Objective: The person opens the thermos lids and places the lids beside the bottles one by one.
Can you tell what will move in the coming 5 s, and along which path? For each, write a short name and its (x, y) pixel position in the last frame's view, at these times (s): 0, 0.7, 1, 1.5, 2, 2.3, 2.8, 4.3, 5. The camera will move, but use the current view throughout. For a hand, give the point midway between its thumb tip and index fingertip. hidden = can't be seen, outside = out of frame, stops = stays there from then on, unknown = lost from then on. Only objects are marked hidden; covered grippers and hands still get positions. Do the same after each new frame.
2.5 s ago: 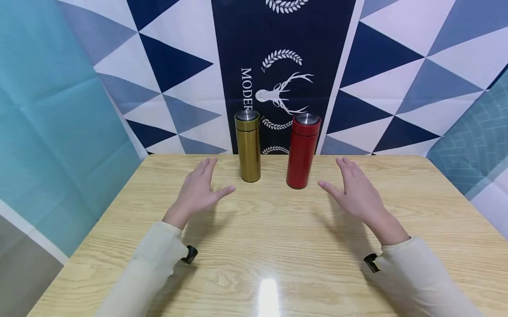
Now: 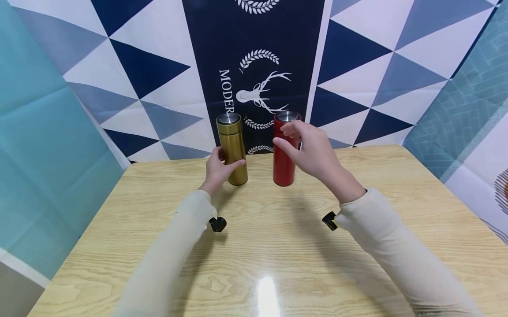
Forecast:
gold thermos bottle: (234, 158) (242, 174) (248, 185) (254, 196) (260, 205) (261, 213) (255, 216) (256, 217) (258, 222)
gold thermos lid with silver top: (229, 122) (239, 136) (248, 145) (256, 158) (260, 166) (263, 173) (252, 177) (252, 176) (254, 180)
left hand: (243, 153) (250, 169) (258, 179) (264, 192) (270, 200) (271, 207) (265, 210) (268, 212) (270, 218)
right hand: (287, 136) (280, 138) (271, 143) (265, 156) (266, 163) (265, 170) (256, 175) (253, 180) (252, 186)

